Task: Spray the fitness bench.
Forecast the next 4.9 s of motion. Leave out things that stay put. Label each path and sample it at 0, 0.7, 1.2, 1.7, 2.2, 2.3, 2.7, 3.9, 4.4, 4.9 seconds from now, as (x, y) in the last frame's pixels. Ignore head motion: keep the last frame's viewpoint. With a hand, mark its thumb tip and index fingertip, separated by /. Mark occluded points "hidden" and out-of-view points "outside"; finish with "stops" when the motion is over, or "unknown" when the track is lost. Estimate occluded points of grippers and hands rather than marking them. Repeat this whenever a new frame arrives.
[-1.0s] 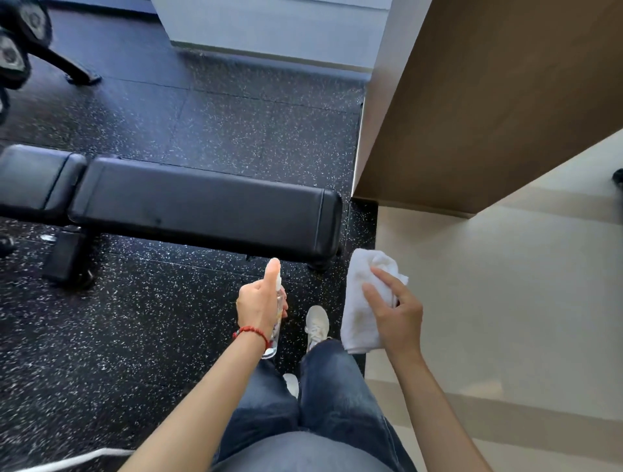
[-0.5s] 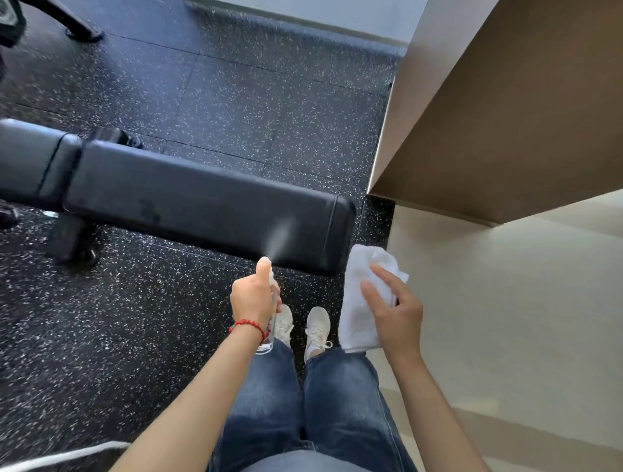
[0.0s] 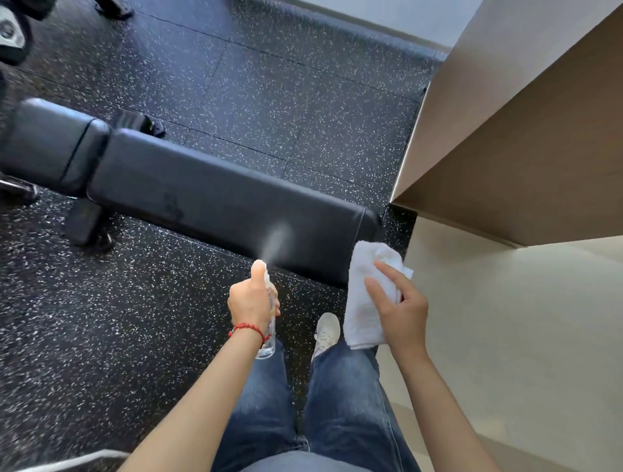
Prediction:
clear spray bottle: (270, 315) (99, 262) (36, 232) outside outside outside outside outside outside outside
folded white towel: (370, 294) (199, 224) (123, 178) (40, 107) outside outside outside outside outside outside
left hand: (260, 261)/(281, 294) (87, 208)/(117, 245) (15, 184)/(50, 215) outside outside outside outside outside outside outside
right hand: (366, 280)/(373, 262) (200, 212)/(203, 193) (122, 169)/(119, 148) (36, 100)/(25, 79) outside outside outside outside outside outside

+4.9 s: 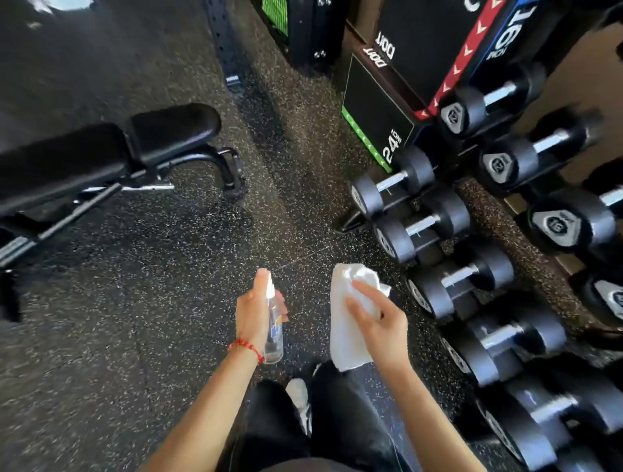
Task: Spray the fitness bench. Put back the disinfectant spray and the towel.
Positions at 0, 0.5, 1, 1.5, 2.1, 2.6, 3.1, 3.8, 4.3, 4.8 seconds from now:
clear spray bottle: (274, 320) (273, 175) (258, 79) (244, 7) outside outside outside outside outside outside
folded white towel: (353, 314) (337, 161) (310, 73) (286, 2) outside outside outside outside outside outside
left hand: (264, 268)/(283, 301) (262, 138)/(279, 165) (251, 48)/(264, 79) outside/(251, 7) outside outside outside outside outside outside
right hand: (349, 298)/(352, 283) (333, 153)/(336, 142) (306, 68)/(309, 62) (285, 1)/outside outside outside outside outside outside outside

